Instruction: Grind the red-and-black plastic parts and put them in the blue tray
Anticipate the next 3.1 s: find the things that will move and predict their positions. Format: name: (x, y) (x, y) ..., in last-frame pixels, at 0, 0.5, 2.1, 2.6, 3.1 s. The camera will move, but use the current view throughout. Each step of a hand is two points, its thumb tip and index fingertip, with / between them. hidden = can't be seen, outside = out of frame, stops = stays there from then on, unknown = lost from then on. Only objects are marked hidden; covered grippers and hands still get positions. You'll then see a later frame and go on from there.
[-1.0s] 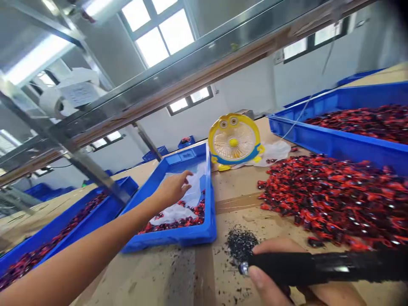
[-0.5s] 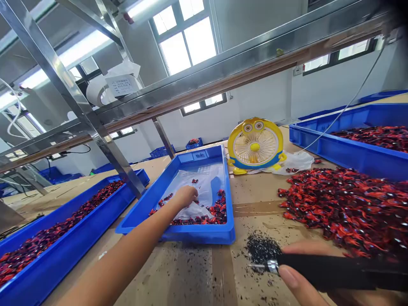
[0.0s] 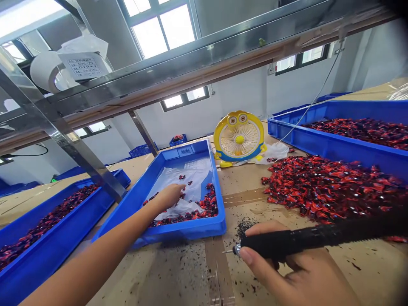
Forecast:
black handheld rotary grinder: hidden (320, 235) (270, 250) (260, 256) (250, 262)
small red-and-black plastic part: hidden (177, 188) (207, 251) (207, 261) (209, 263)
left hand: (188, 195)/(188, 190) (181, 181)/(183, 182) (210, 256)/(214, 241) (218, 269)/(217, 249) (221, 272)/(219, 248)

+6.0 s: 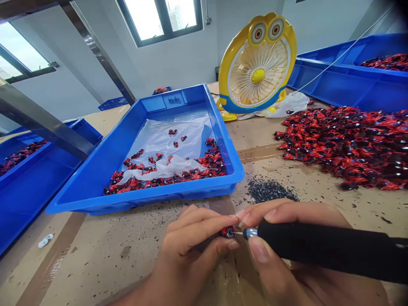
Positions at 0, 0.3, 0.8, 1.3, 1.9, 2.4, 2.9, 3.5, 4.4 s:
black handheld rotary grinder: (326, 249) (328, 250) (357, 242) (359, 218) (346, 254) (338, 262) (340, 262) (339, 265) hidden
left hand: (237, 238)/(246, 220) (236, 236)/(244, 222) (240, 241)/(242, 226) (240, 242)/(242, 227) (240, 242)/(243, 227) (242, 244)/(243, 224) (241, 246)/(242, 226) (241, 243)/(245, 226) (239, 246)/(243, 227)
right hand: (250, 231)/(266, 223) (250, 236)/(267, 225) (299, 231)/(300, 212) (287, 228)/(297, 198) (274, 237)/(287, 227) (265, 238)/(277, 233) (269, 241)/(276, 236) (265, 233)/(272, 237) unknown

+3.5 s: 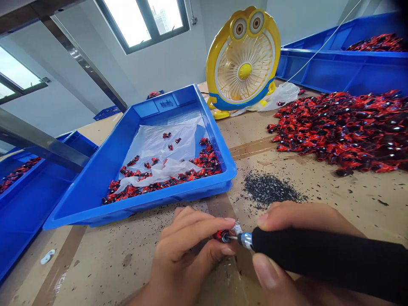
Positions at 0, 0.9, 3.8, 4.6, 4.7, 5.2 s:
black handheld rotary grinder: (325, 256) hidden hidden (338, 248) (339, 249) (338, 245)
left hand: (236, 241)/(239, 224) (235, 245)/(237, 225) (235, 238)/(239, 228) (237, 240)/(239, 226) (238, 241)/(238, 227) (237, 240)/(231, 231)

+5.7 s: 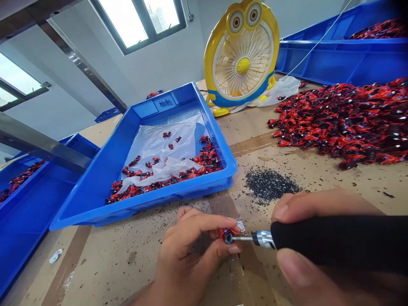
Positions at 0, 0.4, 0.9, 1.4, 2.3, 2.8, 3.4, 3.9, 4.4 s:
black handheld rotary grinder: (335, 242) (329, 248) hidden (348, 242) (353, 244) (343, 246) (338, 255) (333, 237) (336, 237)
right hand: (256, 234)/(275, 213) (258, 237)/(263, 224) (238, 237)/(271, 210) (277, 235)/(291, 223) (251, 226)/(279, 196) (275, 226)/(279, 220) (263, 228)/(267, 225) (261, 230)/(262, 222) (270, 228)/(271, 220)

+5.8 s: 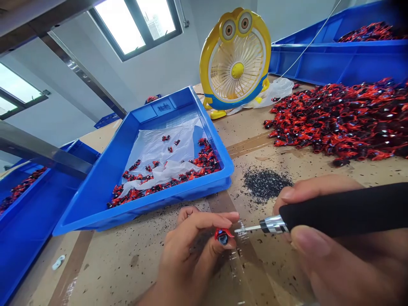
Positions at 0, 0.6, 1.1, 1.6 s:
black handheld rotary grinder: (338, 212) (334, 242) (327, 240) (330, 233)
left hand: (231, 232)/(229, 228) (233, 231)/(235, 227) (239, 237)/(239, 228) (237, 235)/(237, 221)
right hand: (285, 217)/(291, 202) (246, 228)/(266, 203) (251, 234)/(272, 205) (275, 233)/(286, 211)

